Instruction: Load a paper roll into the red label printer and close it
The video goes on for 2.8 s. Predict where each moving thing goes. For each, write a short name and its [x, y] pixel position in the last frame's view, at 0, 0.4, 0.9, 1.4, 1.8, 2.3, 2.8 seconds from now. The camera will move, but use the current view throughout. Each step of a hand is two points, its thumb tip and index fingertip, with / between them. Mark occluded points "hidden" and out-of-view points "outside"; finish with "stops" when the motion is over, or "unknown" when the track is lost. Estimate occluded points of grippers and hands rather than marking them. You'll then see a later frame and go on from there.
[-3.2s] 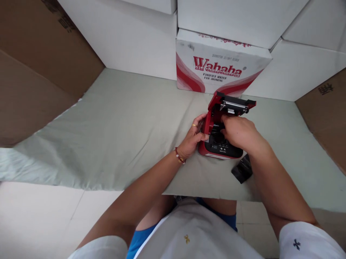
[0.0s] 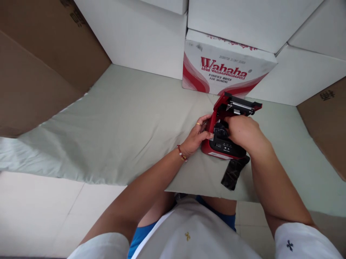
left hand: [214, 135]/[212, 116] [214, 135]/[212, 116] [222, 157]/[230, 146] [225, 156]/[230, 153] [223, 155]/[230, 152] [208, 135]/[216, 125] [212, 135]/[207, 107]
right hand: [228, 130]/[225, 126] [225, 124]/[219, 121] [228, 163]/[224, 147] [260, 111]/[257, 96] [248, 142]/[236, 135] [248, 140]/[235, 135] [245, 158]/[232, 149]

